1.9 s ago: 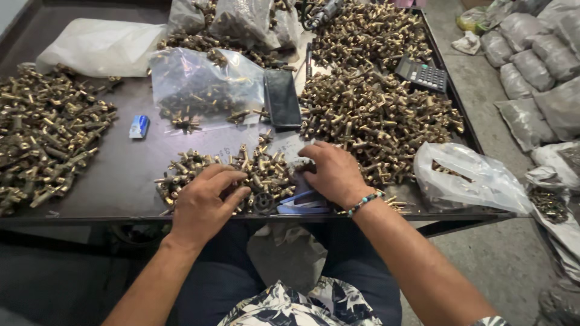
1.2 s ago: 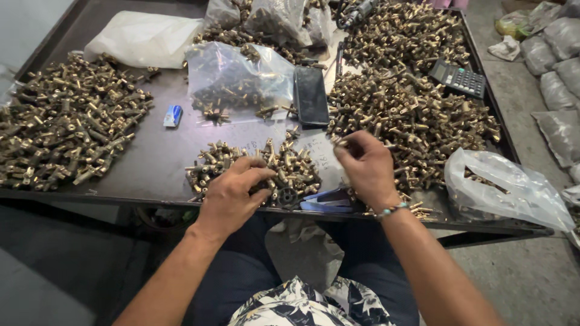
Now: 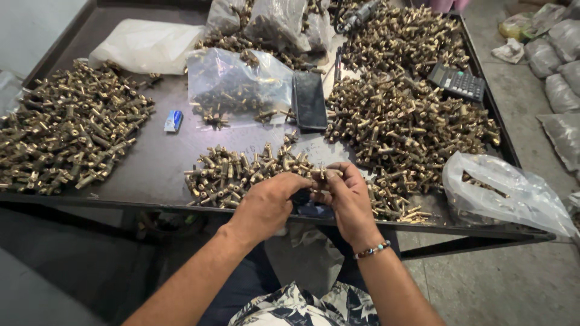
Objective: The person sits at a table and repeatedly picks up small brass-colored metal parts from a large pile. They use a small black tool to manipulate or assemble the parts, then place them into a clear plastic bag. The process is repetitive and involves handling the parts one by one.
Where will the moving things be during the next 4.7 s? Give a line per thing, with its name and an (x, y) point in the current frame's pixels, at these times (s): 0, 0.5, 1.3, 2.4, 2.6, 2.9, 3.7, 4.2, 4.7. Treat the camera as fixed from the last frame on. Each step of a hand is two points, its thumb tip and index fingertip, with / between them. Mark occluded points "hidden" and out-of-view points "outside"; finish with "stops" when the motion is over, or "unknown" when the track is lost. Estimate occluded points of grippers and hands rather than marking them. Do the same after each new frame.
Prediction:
small black round-headed tool: (302, 194) (306, 176) (305, 175) (267, 155) (260, 156) (270, 167) (269, 165) (302, 168) (302, 184)
small brass valve part: hidden hidden hidden hidden hidden hidden hidden (322, 171) (313, 181)
left hand: (287, 200)/(308, 183) (302, 184)/(301, 169) (293, 181)/(295, 169) (260, 165)/(257, 154) (252, 165)/(248, 155) (263, 177)/(260, 166) (261, 176)/(258, 167) (290, 176)/(291, 163) (291, 181)/(295, 175)
right hand: (331, 172)/(328, 169) (333, 172)/(331, 167) (325, 180)/(323, 173) (325, 164)/(321, 163) (308, 172)/(313, 144) (374, 139)/(379, 126) (365, 153)/(367, 142) (326, 181)/(322, 175) (316, 188)/(312, 176)

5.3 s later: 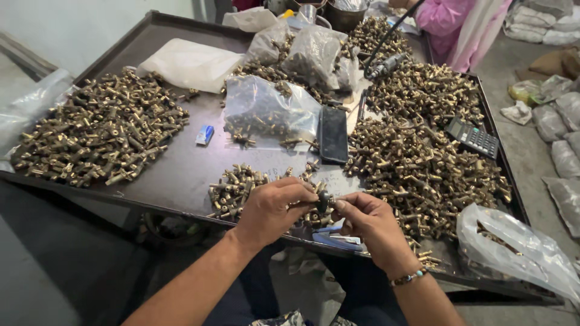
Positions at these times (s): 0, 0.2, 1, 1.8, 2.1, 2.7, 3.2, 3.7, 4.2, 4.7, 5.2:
small black round-headed tool: (323, 201) (312, 195) (291, 188) (292, 191) (294, 190) (317, 188) (315, 193) (308, 196) (281, 177) stops
small brass valve part: hidden hidden hidden (344, 177) (347, 183) (339, 193) (328, 196) (320, 194) hidden hidden hidden
left hand: (311, 207)/(313, 198) (302, 200)/(303, 190) (284, 196)/(281, 187) (284, 199)/(281, 191) (287, 198)/(284, 188) (308, 193)/(309, 182) (304, 194)/(307, 186) (298, 202)/(299, 192) (273, 185)/(271, 175) stops
right hand: (340, 204)/(335, 206) (334, 200)/(331, 201) (354, 177)/(359, 168) (334, 188)/(353, 181) (347, 185)/(345, 181) (346, 194)/(338, 192) (331, 200)/(324, 193) (325, 191)/(323, 208) (338, 190)/(344, 170) (372, 166)/(370, 158) (374, 163)/(379, 157)

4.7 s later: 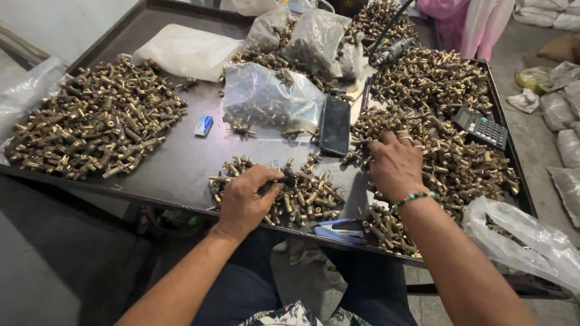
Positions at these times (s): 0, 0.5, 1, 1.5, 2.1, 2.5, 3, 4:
small black round-headed tool: (288, 177) (285, 176) (328, 194) (326, 195) (320, 209) (324, 212) (303, 189) (302, 188)
small brass valve part: hidden hidden (358, 190) (345, 196) (337, 210) (334, 215) (336, 201) hidden
left hand: (280, 185)/(279, 175) (277, 184)/(276, 173) (319, 202)/(319, 190) (316, 202)/(317, 188) (312, 202)/(314, 199) (308, 220)/(315, 211) (291, 199)/(293, 189) (292, 197)/(293, 185)
right hand: (377, 161)/(375, 153) (379, 158)/(385, 152) (366, 195)/(366, 189) (353, 202)/(352, 195) (336, 223)/(341, 212) (341, 216)/(335, 215) (335, 203)/(336, 195) (404, 188)/(409, 182)

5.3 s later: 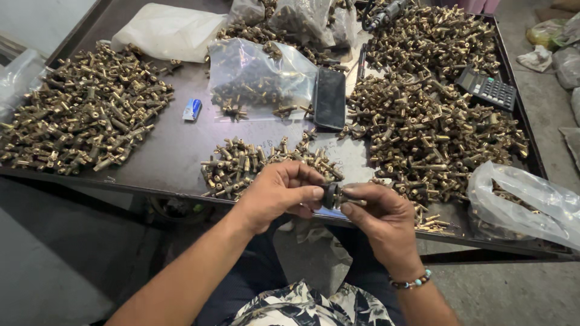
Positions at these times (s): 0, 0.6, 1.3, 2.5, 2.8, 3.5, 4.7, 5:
small black round-headed tool: (329, 195) (329, 193) (292, 166) (326, 166) (339, 175) (331, 196) (328, 196) (298, 165)
small brass valve part: hidden hidden hidden (379, 162) (359, 186) (352, 198) (340, 197) (326, 167)
left hand: (318, 191)/(322, 182) (315, 200)/(319, 192) (283, 174)/(282, 162) (315, 175)/(315, 161) (327, 182)/(332, 170) (322, 198)/(327, 186) (316, 203)/(318, 193) (288, 176)/(287, 164)
right hand: (347, 208)/(350, 193) (351, 190)/(345, 194) (394, 174)/(403, 155) (384, 174)/(385, 164) (360, 196)/(359, 185) (354, 207)/(356, 193) (347, 199)/(343, 206) (335, 178)/(333, 170)

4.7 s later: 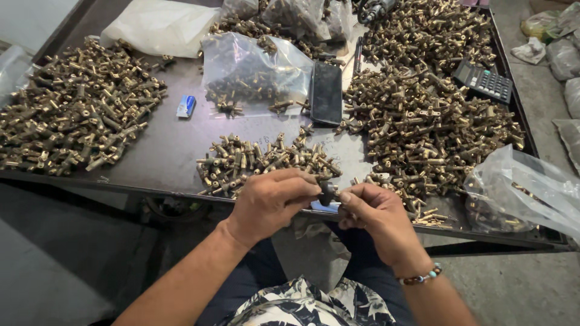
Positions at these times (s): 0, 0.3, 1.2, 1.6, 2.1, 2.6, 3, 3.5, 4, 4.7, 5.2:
small black round-headed tool: (325, 193) (295, 162) (293, 155) (297, 157) (326, 178) (322, 192) (326, 186) (288, 164) (288, 167) (300, 176) (304, 176)
small brass valve part: (338, 193) (323, 163) hidden hidden hidden hidden hidden hidden hidden hidden hidden
small brass valve part: hidden hidden hidden (441, 137) (346, 181) (338, 192) (340, 185) (316, 164) hidden hidden hidden
left hand: (313, 200)/(316, 190) (284, 173)/(283, 161) (285, 165)/(283, 153) (287, 167)/(286, 155) (316, 186)/(318, 174) (311, 188)/(313, 183) (311, 194)/(314, 181) (279, 174)/(277, 162) (281, 174)/(279, 166) (292, 185)/(290, 177) (296, 185)/(295, 176)
right hand: (345, 195)/(341, 203) (332, 174)/(330, 166) (424, 142)/(427, 128) (435, 135)/(439, 137) (354, 187)/(350, 179) (343, 203)/(342, 193) (345, 189)/(341, 178) (327, 167)/(324, 159) (333, 186)/(345, 159) (365, 202)/(381, 174) (362, 195)/(376, 174)

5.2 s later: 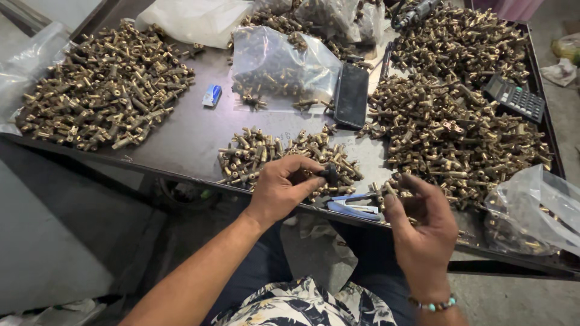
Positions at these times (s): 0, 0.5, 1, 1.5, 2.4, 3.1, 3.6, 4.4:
small black round-headed tool: (330, 173) (330, 171) (333, 174) (334, 173) (363, 168) (359, 185) (362, 188) (330, 163)
small brass valve part: hidden hidden (383, 184) (399, 178) (378, 178) (375, 184) (369, 189) hidden
left hand: (321, 182)/(321, 172) (321, 180)/(319, 168) (324, 183)/(322, 171) (324, 182)/(323, 170) (350, 173)/(354, 162) (353, 178)/(357, 174) (349, 193)/(351, 182) (321, 171)/(321, 157)
right hand: (388, 197)/(404, 178) (386, 200)/(392, 187) (384, 194)/(383, 188) (404, 181)/(408, 176) (384, 184)/(383, 175) (379, 197)/(382, 189) (377, 189)/(369, 187) (418, 132)/(401, 126)

